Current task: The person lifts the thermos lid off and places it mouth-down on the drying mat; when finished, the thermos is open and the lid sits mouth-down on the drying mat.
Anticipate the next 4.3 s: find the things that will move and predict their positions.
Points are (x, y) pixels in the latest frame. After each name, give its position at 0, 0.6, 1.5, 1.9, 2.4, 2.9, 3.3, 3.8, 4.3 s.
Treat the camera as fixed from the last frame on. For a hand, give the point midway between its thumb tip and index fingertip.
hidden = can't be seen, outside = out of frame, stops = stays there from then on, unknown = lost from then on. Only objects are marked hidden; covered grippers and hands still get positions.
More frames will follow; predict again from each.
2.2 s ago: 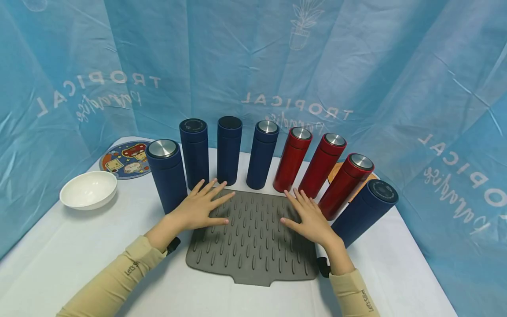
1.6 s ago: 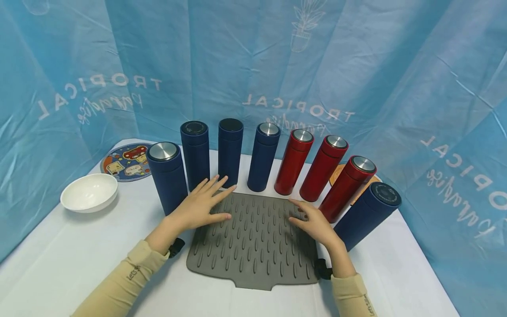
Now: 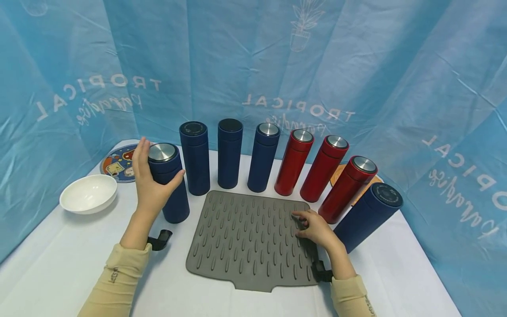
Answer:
blue thermos body: (171, 188) (170, 189) (170, 188) (191, 184) (207, 187) (216, 197) (221, 201) (224, 201) (227, 200)
blue lid with silver top: (163, 156) (163, 156) (166, 155) (207, 167) (249, 182) (265, 200) (270, 207) (273, 207) (276, 207)
left hand: (162, 155) (164, 169) (171, 171) (200, 176) (229, 184) (242, 199) (248, 204) (250, 205) (242, 202)
right hand: (288, 223) (288, 223) (292, 219) (291, 219) (291, 219) (285, 207) (278, 196) (266, 196) (269, 196)

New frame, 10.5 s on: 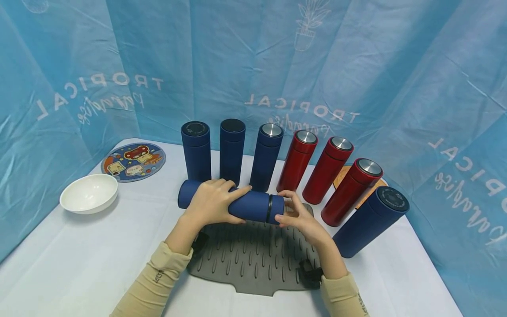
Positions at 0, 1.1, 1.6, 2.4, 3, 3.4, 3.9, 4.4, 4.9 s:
blue lid with silver top: (277, 209) (278, 209) (279, 212) (279, 209) (279, 211) (279, 208) (280, 211) (286, 204) (291, 201)
left hand: (242, 205) (244, 205) (244, 207) (244, 206) (244, 206) (243, 205) (245, 206) (242, 202) (237, 194)
right hand: (272, 204) (272, 205) (275, 200) (273, 200) (272, 203) (273, 201) (272, 201) (280, 202) (286, 199)

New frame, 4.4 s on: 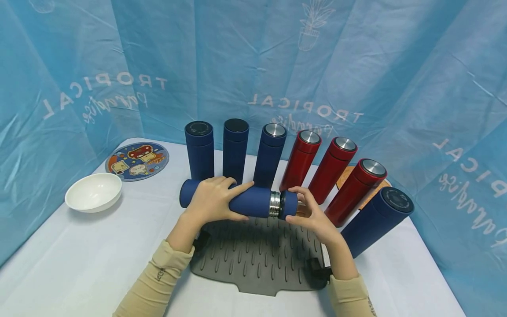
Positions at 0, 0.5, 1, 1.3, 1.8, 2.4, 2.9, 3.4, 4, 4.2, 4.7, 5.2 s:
blue thermos body: (228, 198) (226, 193) (223, 186) (210, 182) (189, 183) (184, 186) stops
blue lid with silver top: (289, 204) (294, 201) (293, 201) (293, 201) (293, 200) (293, 201) (292, 199) (274, 190) (255, 191) (251, 192) (237, 192) (226, 195)
left hand: (245, 201) (241, 194) (229, 187) (215, 181) (189, 172) (180, 172) stops
right hand: (283, 202) (290, 199) (289, 199) (289, 199) (289, 199) (288, 199) (287, 197) (267, 185) (247, 186) (243, 188) (230, 190) (218, 193)

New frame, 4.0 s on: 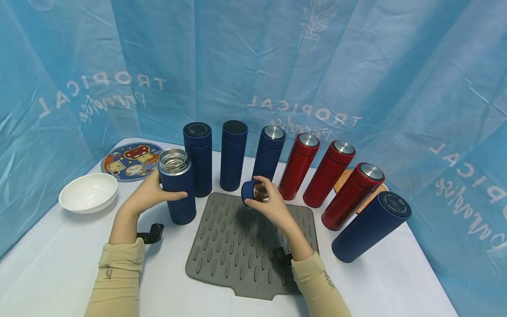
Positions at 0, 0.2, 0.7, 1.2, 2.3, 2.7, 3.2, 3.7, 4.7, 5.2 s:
blue lid with silver top: (253, 193) (249, 194) (235, 194) (223, 197) (215, 204) (216, 204) (221, 204) stops
right hand: (245, 188) (241, 190) (228, 192) (216, 195) (210, 203) (209, 200) (228, 184) (254, 184) (292, 194) (300, 204)

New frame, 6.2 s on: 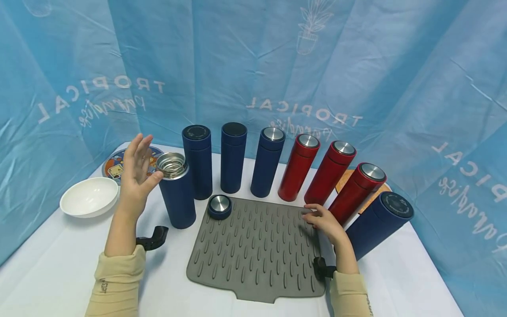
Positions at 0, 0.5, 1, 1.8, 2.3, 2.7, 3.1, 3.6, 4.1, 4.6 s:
blue thermos with black top: (199, 162) (199, 162) (199, 162) (199, 162) (199, 162) (200, 159) (199, 159) (201, 160) (209, 156) (226, 164)
left hand: (151, 153) (189, 169) (222, 178) (219, 163) (207, 156) (200, 154) (194, 153) (195, 153) (203, 150) (221, 159)

